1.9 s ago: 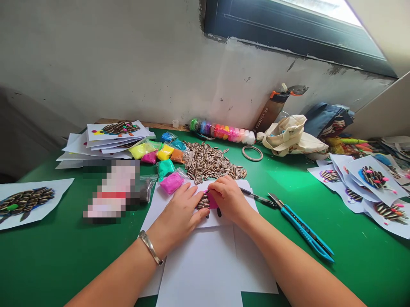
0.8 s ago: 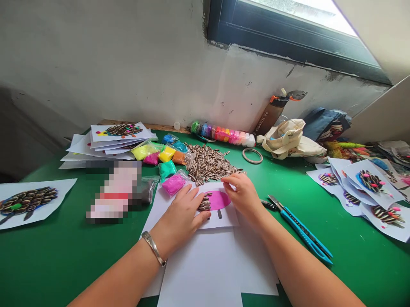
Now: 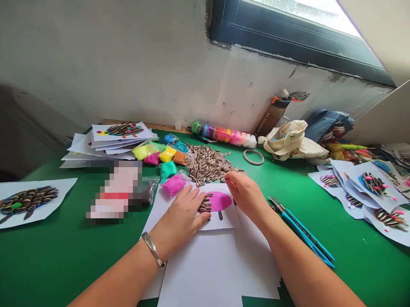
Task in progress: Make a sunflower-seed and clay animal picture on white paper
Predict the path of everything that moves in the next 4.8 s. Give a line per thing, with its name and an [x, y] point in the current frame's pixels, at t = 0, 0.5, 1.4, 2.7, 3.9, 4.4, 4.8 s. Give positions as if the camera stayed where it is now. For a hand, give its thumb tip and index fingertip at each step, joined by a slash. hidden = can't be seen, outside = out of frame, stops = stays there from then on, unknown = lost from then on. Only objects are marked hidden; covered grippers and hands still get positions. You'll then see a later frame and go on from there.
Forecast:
striped sunflower seed: [225, 178] [211, 196] [209, 196] [211, 196] hidden hidden hidden
striped sunflower seed: hidden hidden hidden hidden [218, 194] [218, 202] [221, 200]
right hand: [228, 181]/[223, 185] [218, 196]/[216, 204] [214, 195]/[209, 202] [217, 200]/[218, 207] [225, 192]/[217, 193] [224, 203]/[218, 205] [224, 199]/[223, 201]

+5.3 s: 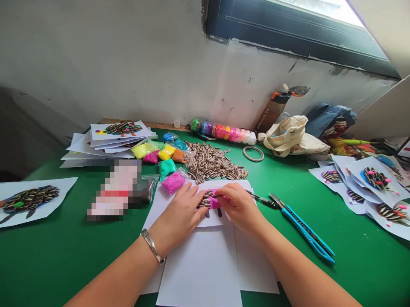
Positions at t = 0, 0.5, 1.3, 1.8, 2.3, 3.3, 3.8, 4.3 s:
right hand: [222, 197]/[214, 197] [219, 197]/[211, 199] [220, 196]/[216, 199] [218, 197]/[219, 205] [231, 182]/[225, 183] [223, 200]/[217, 203] [220, 202]/[212, 205] [217, 202]/[210, 207]

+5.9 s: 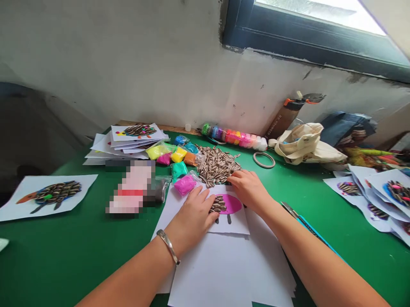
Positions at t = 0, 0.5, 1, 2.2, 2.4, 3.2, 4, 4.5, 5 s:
striped sunflower seed: hidden hidden [230, 205] [221, 210] stops
right hand: [234, 182]/[230, 186] [232, 181]/[232, 186] [236, 202]/[233, 208] [231, 212]/[221, 213] [228, 212]/[220, 215] [226, 214]/[223, 213] [233, 212]/[230, 218] [232, 213]/[225, 214] [229, 211]/[222, 215]

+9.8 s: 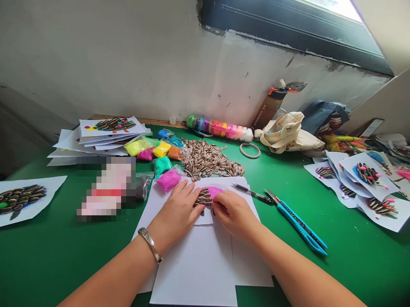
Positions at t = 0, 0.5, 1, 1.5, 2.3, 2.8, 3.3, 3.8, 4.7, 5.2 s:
striped sunflower seed: hidden hidden hidden hidden [220, 181] [216, 186] [211, 187] [212, 188] [214, 187] [212, 190]
left hand: [202, 205]/[204, 193] [203, 205]/[204, 194] [201, 202]/[204, 192] [202, 206]/[204, 191] [202, 207]/[204, 193] [202, 204]/[204, 189] [203, 202]/[204, 193] [203, 200]/[203, 197] [207, 209]/[204, 187] [212, 206]/[208, 193]
right hand: [216, 203]/[216, 212] [218, 205]/[215, 213] [214, 207]/[209, 211] [228, 176]/[221, 181] [224, 180]/[221, 184] [220, 187]/[214, 187] [217, 185]/[211, 188] [219, 186]/[213, 191] [221, 187]/[214, 190] [218, 189]/[212, 193]

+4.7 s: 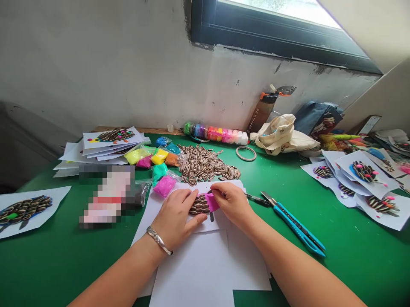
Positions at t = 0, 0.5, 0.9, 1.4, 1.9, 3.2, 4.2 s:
right hand: [216, 191]/[210, 194] [214, 194]/[208, 198] [213, 192]/[210, 198] [211, 194]/[209, 200] [213, 194]/[210, 195] [229, 179]/[225, 182] [233, 197]/[230, 202]

